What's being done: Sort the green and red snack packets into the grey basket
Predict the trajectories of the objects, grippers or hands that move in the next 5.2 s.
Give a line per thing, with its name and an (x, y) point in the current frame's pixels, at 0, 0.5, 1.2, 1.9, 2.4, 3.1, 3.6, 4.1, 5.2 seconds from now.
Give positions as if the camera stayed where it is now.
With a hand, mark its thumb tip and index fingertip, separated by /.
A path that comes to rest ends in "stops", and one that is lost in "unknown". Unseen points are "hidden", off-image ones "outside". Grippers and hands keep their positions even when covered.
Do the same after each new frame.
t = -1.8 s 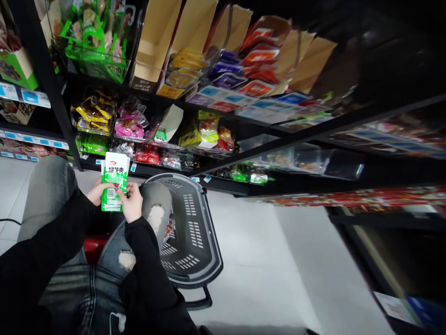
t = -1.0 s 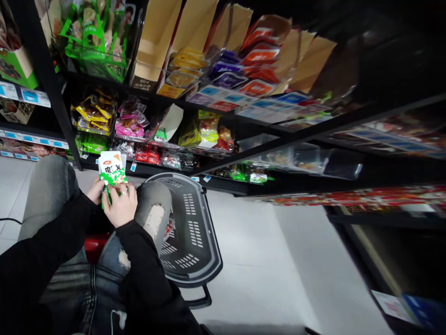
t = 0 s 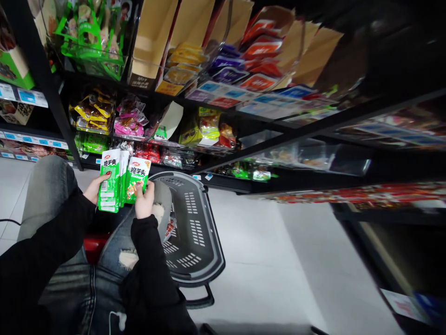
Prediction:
right hand: (139, 183)/(142, 183) (132, 184)/(128, 183) (120, 185)/(128, 188) (133, 185)/(140, 188) (130, 189)/(130, 184) (140, 183)/(143, 183) (129, 183)/(125, 186) (115, 190)/(126, 182) (119, 187)/(127, 182)

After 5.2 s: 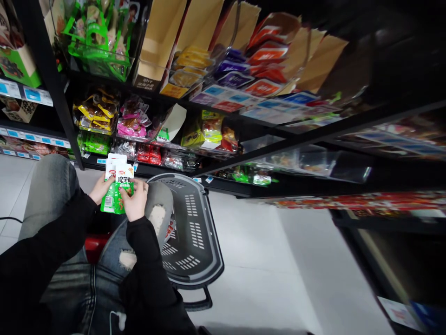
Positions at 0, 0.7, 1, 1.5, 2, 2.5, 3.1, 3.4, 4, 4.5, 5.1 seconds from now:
right hand: (121, 187)/(129, 182) (142, 184)/(145, 185) (156, 185)/(156, 188) (136, 183)/(130, 187) (116, 189)/(131, 179) (143, 185)/(152, 182) (120, 185)/(119, 179) (122, 186)/(126, 188) (156, 185)/(157, 188) (136, 184)/(134, 186) (122, 187)/(130, 182)

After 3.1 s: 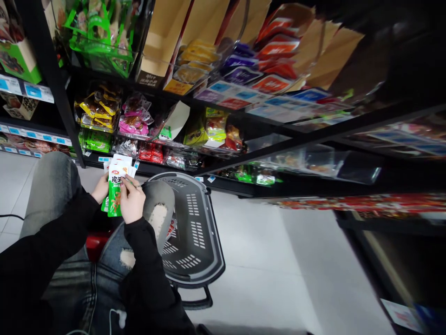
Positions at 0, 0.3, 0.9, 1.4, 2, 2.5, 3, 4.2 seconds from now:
right hand: (122, 184)/(120, 177) (123, 185)/(127, 187) (158, 184)/(159, 187) (137, 182)/(135, 185) (123, 186)/(131, 181) (150, 185)/(159, 178) (117, 186)/(126, 175) (158, 184)/(153, 190)

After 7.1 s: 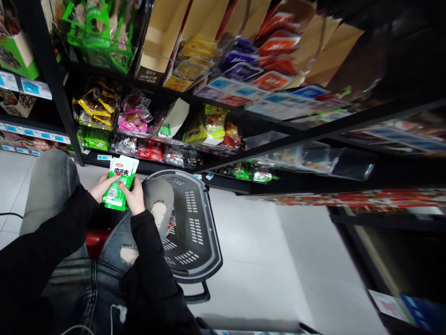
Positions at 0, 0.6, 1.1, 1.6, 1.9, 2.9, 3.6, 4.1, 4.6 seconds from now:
right hand: (119, 182)/(126, 175) (130, 181)/(131, 175) (143, 183)/(147, 173) (124, 182)/(132, 175) (132, 183)/(137, 185) (138, 180)/(138, 182) (132, 181)/(138, 185) (107, 186)/(110, 187) (118, 182)/(125, 184)

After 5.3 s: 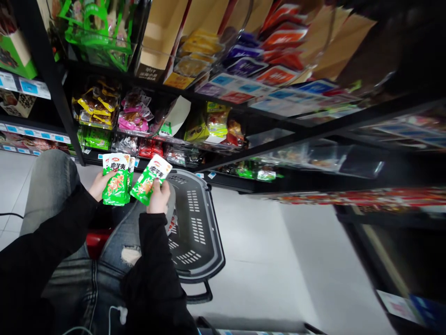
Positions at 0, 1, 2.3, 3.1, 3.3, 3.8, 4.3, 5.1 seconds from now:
green and white snack packet: hidden (135, 181) (152, 182) (148, 184) (144, 181) (168, 181) hidden hidden
right hand: (155, 179)/(154, 183) (133, 182)/(142, 175) (155, 185)/(144, 177) (160, 178)/(148, 174) (149, 180)/(150, 177) (175, 183)/(173, 181) unknown

